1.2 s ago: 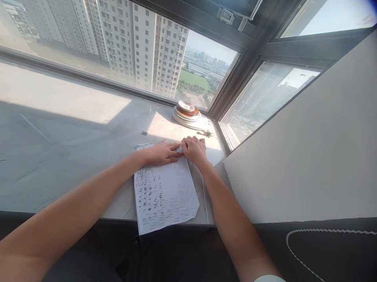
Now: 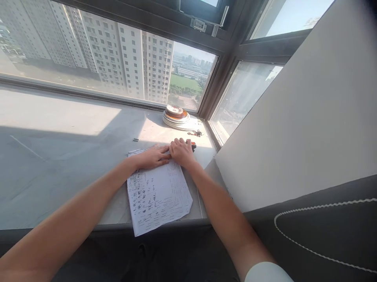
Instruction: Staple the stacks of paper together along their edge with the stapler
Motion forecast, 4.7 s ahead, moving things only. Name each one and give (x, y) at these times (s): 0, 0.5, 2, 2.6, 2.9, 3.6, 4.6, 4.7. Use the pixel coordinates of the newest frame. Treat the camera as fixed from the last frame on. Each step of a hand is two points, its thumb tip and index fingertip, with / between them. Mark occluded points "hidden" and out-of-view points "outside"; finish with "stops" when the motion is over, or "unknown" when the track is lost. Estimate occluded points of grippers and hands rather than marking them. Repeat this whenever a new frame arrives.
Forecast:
stack of handwritten paper: (158, 191) (156, 189) (164, 175) stops
black stapler: (184, 148) (187, 145) (169, 151) (169, 150) (170, 150) (169, 141) (168, 150) (168, 152)
left hand: (169, 162)/(175, 160) (168, 161)/(175, 152) (159, 139)/(164, 139) (153, 130)/(160, 136) (152, 130)/(158, 135) (154, 132)/(157, 136) (164, 139)/(161, 129) (167, 145)/(164, 133)
right hand: (171, 145)/(172, 149) (182, 145)/(187, 143) (182, 135)/(177, 144) (180, 141)/(180, 148) (173, 141)/(172, 146) (170, 144)/(159, 144) (163, 145)/(163, 135) (162, 147)/(159, 142)

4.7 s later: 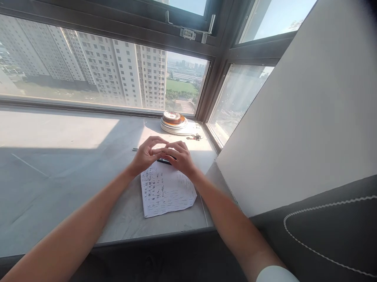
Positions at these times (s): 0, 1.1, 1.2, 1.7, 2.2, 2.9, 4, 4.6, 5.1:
black stapler: (168, 159) (171, 158) (171, 158) (169, 157) (168, 157) (169, 158) (169, 157) (172, 155) (178, 157)
small strip of staples: (135, 149) hidden hidden (149, 144) (150, 146) (152, 148) hidden hidden hidden
left hand: (167, 153)/(164, 142) (140, 150)/(141, 151) (140, 147)/(141, 148) (149, 140)/(150, 143) (149, 141)/(147, 140) (157, 146)/(150, 147) (161, 157)/(159, 156) (163, 156)/(163, 154) (163, 160)/(166, 150)
right hand: (162, 155)/(159, 150) (194, 148)/(193, 145) (194, 148)/(195, 143) (165, 161)/(162, 151) (166, 160)/(164, 151) (166, 160)/(164, 152) (167, 160)/(164, 152) (169, 157)/(168, 149) (178, 157)/(175, 149)

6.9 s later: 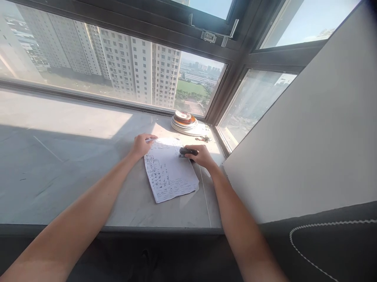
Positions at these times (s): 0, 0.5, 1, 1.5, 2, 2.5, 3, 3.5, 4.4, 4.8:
stack of handwritten paper: (170, 168) (165, 172) (159, 176) (155, 190) (156, 194) stops
black stapler: (190, 154) (185, 158) (183, 160) (189, 152) (190, 152) (188, 151) (188, 151) (188, 151) (187, 152) (186, 153)
left hand: (154, 140)/(158, 139) (156, 141)/(160, 139) (169, 155)/(173, 146) (171, 159)/(174, 152) (168, 159)/(177, 153) (168, 160)/(177, 151) (170, 162)/(178, 151) stops
right hand: (185, 154)/(184, 151) (180, 159)/(177, 156) (177, 164)/(174, 157) (184, 153)/(181, 149) (183, 152)/(180, 147) (180, 149)/(180, 148) (179, 149)/(180, 148) (180, 149)/(180, 149) (180, 151)/(179, 151) (179, 152)/(180, 154)

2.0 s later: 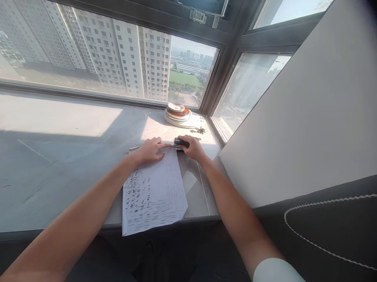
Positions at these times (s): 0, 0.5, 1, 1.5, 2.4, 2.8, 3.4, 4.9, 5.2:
left hand: (163, 153)/(172, 147) (163, 154)/(172, 145) (165, 157)/(173, 144) (166, 157)/(173, 145) (166, 156)/(172, 146) (166, 156)/(171, 146) (165, 156)/(167, 145) (163, 149)/(164, 148) (162, 147)/(163, 147)
right hand: (177, 145)/(175, 140) (174, 142)/(175, 141) (174, 142)/(174, 141) (174, 143)/(174, 142) (174, 144)/(173, 145) (174, 145)/(174, 148) (181, 139)/(180, 140) (182, 138)/(183, 141) (181, 138)/(184, 142)

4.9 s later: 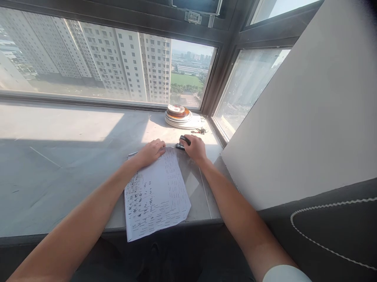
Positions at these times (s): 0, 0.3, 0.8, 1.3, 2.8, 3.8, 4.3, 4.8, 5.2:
stack of handwritten paper: (156, 193) (158, 192) (160, 188) (161, 172) (160, 152) (154, 157) (156, 162) (158, 164) (159, 166)
left hand: (164, 151)/(165, 150) (163, 149)/(164, 149) (164, 147)/(165, 146) (155, 135)/(156, 136) (149, 140)/(146, 142) (149, 143)/(148, 136) (157, 147)/(154, 137) (161, 151)/(160, 142) (164, 153)/(163, 143)
right hand: (182, 140)/(183, 143) (182, 140)/(184, 144) (174, 143)/(172, 136) (166, 152)/(165, 140) (203, 130)/(198, 136) (197, 140)/(195, 140) (202, 138)/(202, 135) (203, 129)/(200, 132) (185, 144)/(190, 145)

